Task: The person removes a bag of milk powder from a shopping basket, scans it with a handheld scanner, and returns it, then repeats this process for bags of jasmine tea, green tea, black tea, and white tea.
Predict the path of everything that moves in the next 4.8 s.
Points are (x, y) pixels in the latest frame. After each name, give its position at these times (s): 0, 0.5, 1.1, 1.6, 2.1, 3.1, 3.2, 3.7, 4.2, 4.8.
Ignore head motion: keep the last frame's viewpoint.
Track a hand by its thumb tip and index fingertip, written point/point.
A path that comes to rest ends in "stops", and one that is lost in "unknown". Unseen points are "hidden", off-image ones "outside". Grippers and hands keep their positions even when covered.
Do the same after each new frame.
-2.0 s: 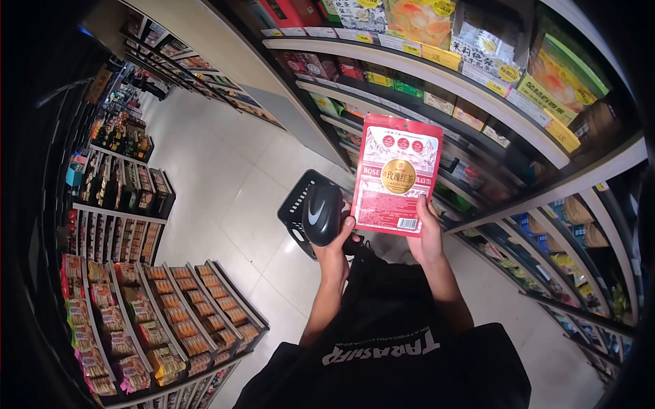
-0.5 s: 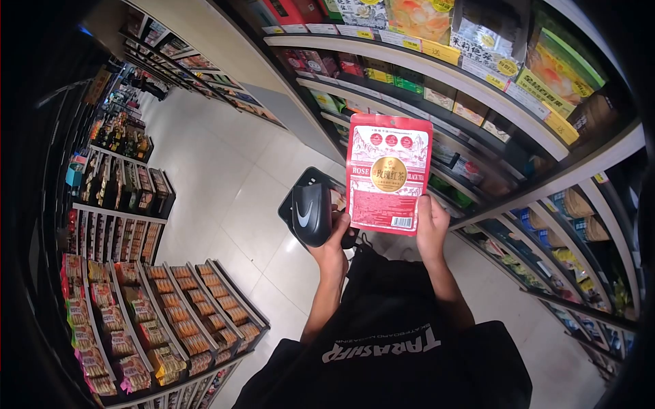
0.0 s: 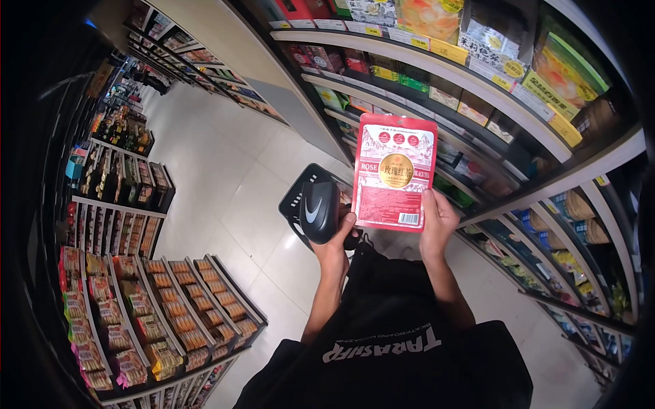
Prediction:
black handheld barcode scanner: (319, 211) (375, 232) (398, 231) (329, 204) (326, 199) (323, 194) (312, 183) (299, 185) (300, 181) (287, 203)
red rose black tea pouch: (395, 172) (421, 160) (427, 159) (374, 192) (335, 209) (332, 167) (327, 144) (367, 115) (376, 116) (377, 117)
left hand: (352, 215)/(335, 199) (385, 249)/(378, 236) (409, 253)/(400, 242) (351, 211)/(346, 196) (335, 210)/(351, 199) (315, 179)/(323, 177) (317, 179)/(323, 181) (305, 182)/(311, 183) (308, 178)/(312, 180) (295, 198)/(300, 199)
right hand: (428, 192)/(422, 185) (443, 187)/(441, 180) (446, 185)/(445, 177) (394, 211)/(395, 207) (349, 220)/(346, 198) (312, 150)/(316, 140) (329, 137)/(331, 128) (380, 122)/(373, 107) (385, 120)/(385, 105) (359, 137)/(352, 116)

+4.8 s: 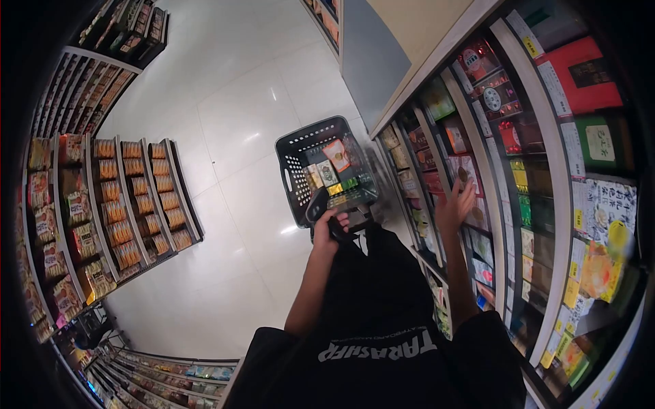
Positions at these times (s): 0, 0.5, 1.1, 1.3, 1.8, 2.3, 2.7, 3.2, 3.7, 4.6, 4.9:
black handheld barcode scanner: (319, 206) (281, 211) (315, 188) (317, 194) (312, 197) (290, 175) (267, 159) (289, 193) (283, 195) (290, 208) (286, 204)
orange white tea pouch: (337, 155) (337, 155) (337, 155) (339, 156) (341, 159) (333, 159) (334, 173) (361, 238) (378, 209) (393, 180) (385, 174)
left hand: (334, 209)/(336, 209) (295, 220)/(296, 220) (318, 196)/(311, 194) (318, 200)/(310, 196) (315, 200)/(308, 197) (295, 183)/(288, 180) (281, 177)/(278, 169) (289, 210)/(308, 187) (301, 221)/(306, 198) (319, 240)/(313, 206) (314, 233)/(306, 203)
right hand: (444, 197)/(459, 178) (371, 201)/(376, 192) (342, 166)/(344, 160) (341, 163)/(343, 156) (340, 160)/(343, 162) (338, 158)/(339, 158) (345, 171)/(346, 153) (370, 227)/(373, 211) (461, 252)/(441, 217) (374, 265)/(384, 241) (368, 260)/(374, 237)

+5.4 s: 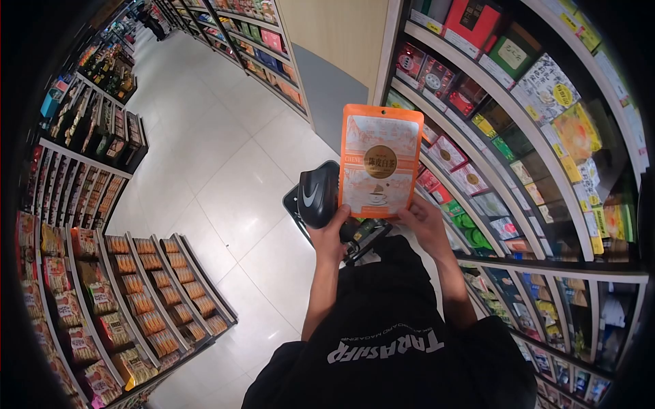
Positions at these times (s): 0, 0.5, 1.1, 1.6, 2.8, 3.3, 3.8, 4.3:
right hand: (402, 210)/(396, 193) (404, 210)/(399, 196) (404, 210)/(397, 200) (402, 214)/(397, 206) (405, 211)/(404, 214) stops

